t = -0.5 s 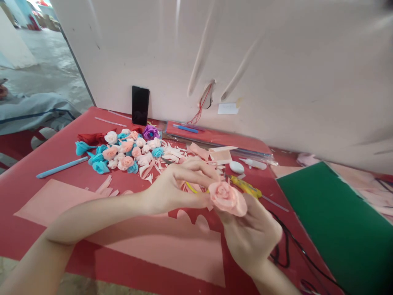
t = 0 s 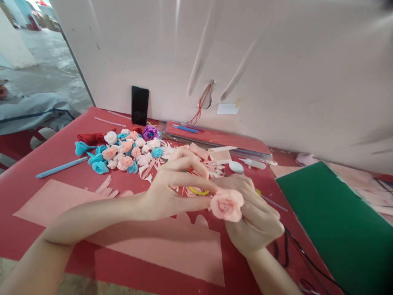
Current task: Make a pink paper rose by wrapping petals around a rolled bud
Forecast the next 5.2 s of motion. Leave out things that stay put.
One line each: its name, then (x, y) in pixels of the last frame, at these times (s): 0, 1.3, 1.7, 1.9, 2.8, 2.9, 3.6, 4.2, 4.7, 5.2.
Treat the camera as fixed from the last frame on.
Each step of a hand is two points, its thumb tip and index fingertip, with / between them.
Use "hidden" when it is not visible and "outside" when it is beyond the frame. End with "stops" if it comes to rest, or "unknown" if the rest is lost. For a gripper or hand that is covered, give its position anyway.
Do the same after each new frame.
pink paper rose: (227, 205) (246, 196) (240, 189) (239, 189) (241, 189) (241, 189) (240, 189) (245, 187) (239, 192) (231, 204)
pink paper petal: hidden hidden hidden hidden hidden hidden (184, 214) (187, 205) (202, 182) (208, 179)
left hand: (223, 202)/(217, 196) (187, 194)/(198, 204) (187, 211)/(187, 216) (187, 215)/(181, 218) (186, 218)/(178, 218) (185, 217)/(177, 217) (185, 213)/(182, 219) (188, 197)/(192, 208) (198, 173)/(210, 167) (208, 187)/(218, 164)
right hand: (215, 195)/(207, 198) (229, 189)/(219, 194) (227, 187)/(219, 191) (226, 187)/(225, 203) (226, 186)/(226, 203) (225, 186)/(222, 199) (226, 187)/(218, 192) (227, 186)/(220, 191) (222, 184)/(216, 186) (214, 194)/(210, 200)

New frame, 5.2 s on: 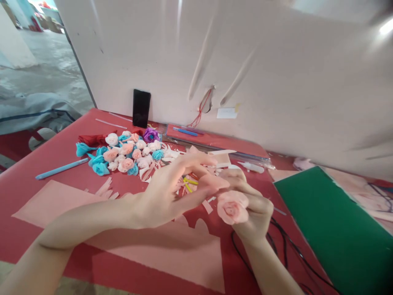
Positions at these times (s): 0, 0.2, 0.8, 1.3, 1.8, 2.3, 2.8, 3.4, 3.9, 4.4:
pink paper rose: (233, 207) (242, 208) (235, 206) (223, 203) (220, 191) (213, 181) (225, 181) (227, 190) (219, 191) (223, 192)
pink paper petal: (211, 182) (220, 180) (224, 190) (215, 191) (212, 181) (208, 175) (215, 190) (216, 204) (210, 205) (215, 205)
left hand: (211, 190)/(221, 168) (222, 200)/(227, 187) (214, 196)/(215, 207) (213, 196)/(203, 208) (214, 199)/(216, 210) (215, 190)/(219, 204) (214, 191)/(226, 205) (218, 204)/(222, 203) (214, 205)/(218, 213) (217, 208)/(220, 209)
right hand: (216, 197)/(212, 203) (221, 194)/(217, 201) (218, 192)/(210, 200) (216, 194)/(217, 208) (211, 197)/(212, 189) (216, 194)/(214, 199) (225, 197)/(224, 204) (226, 208)/(218, 209) (222, 207)/(214, 229) (221, 215)/(216, 222)

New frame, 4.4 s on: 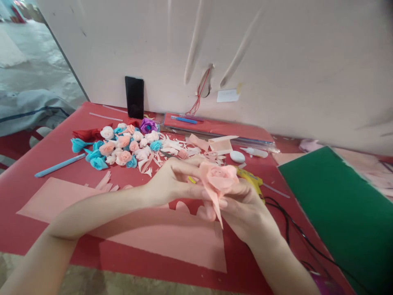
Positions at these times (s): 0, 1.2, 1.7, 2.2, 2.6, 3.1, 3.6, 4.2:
pink paper rose: (220, 178) (213, 166) (221, 176) (217, 194) (204, 204) (201, 212) (192, 226) (199, 241)
left hand: (216, 195)/(217, 196) (209, 171)/(206, 178) (223, 189)/(207, 204) (205, 181)/(235, 184) (205, 184)/(211, 202) (195, 190)/(213, 209) (201, 213)/(201, 221) (205, 213)/(204, 224)
right hand: (218, 202)/(213, 210) (198, 194)/(193, 186) (212, 196)/(207, 203) (213, 199)/(209, 204) (213, 204)/(207, 207) (210, 209)/(204, 214) (204, 221)/(194, 225) (212, 228)/(200, 231)

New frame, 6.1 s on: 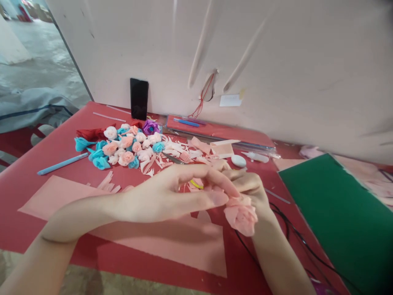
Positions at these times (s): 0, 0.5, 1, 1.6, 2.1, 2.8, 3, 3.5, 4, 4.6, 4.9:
pink paper rose: (241, 216) (226, 218) (224, 224) (223, 226) (225, 225) (222, 223) (224, 222) (232, 216) (229, 216) (231, 177) (222, 172)
left hand: (231, 196)/(238, 207) (223, 194)/(230, 204) (232, 233)/(233, 218) (229, 230)/(228, 217) (230, 224)/(232, 207) (222, 234)/(231, 229) (227, 226)/(237, 220) (227, 192)/(233, 207) (229, 194)/(221, 205) (219, 181)/(228, 183) (218, 181)/(219, 188)
right hand: (232, 204)/(221, 207) (228, 203)/(215, 207) (226, 204)/(212, 206) (223, 209)/(212, 207) (224, 207)/(219, 206) (227, 210)/(213, 208) (229, 207)/(217, 206) (230, 201)/(219, 205) (224, 198)/(212, 199) (220, 178)/(220, 189) (217, 183)/(215, 190)

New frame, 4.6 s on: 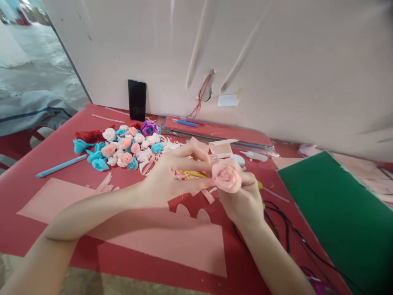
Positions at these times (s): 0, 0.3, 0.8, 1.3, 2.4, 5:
pink paper rose: (227, 176) (219, 172) (220, 188) (230, 197) (222, 186) hidden
left hand: (215, 181)/(224, 183) (215, 181)/(216, 188) (214, 202)/(220, 202) (214, 202)/(218, 205) (207, 188)/(221, 187) (133, 165)/(139, 155)
right hand: (217, 178)/(216, 188) (213, 183)/(212, 190) (213, 195)/(209, 212) (231, 206)/(212, 214) (203, 191)/(205, 202) unknown

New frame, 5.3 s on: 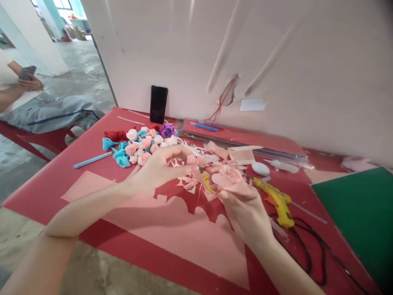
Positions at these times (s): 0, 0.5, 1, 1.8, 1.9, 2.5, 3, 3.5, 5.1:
pink paper rose: (228, 177) (258, 169) (266, 172) (245, 174) (246, 174) (246, 177) (241, 176) (247, 182) (252, 198)
narrow pink paper strip: (196, 171) (229, 173) (228, 173) (234, 182) (236, 182) (245, 190) (249, 193) (250, 192) (277, 229)
left hand: (195, 166)/(191, 166) (226, 169)/(216, 170) (219, 162)/(215, 165) (231, 179)/(229, 184) (232, 179)/(230, 187) (235, 190)/(234, 198) (234, 188)/(228, 202) (239, 195)/(240, 202) (235, 205)/(240, 204)
right hand: (214, 191)/(213, 192) (239, 179)/(239, 180) (236, 183)/(238, 186) (224, 186)/(222, 196) (225, 186)/(224, 199) (225, 193)/(221, 201) (221, 194)/(219, 201) (225, 197)/(223, 202) (233, 213)/(221, 228)

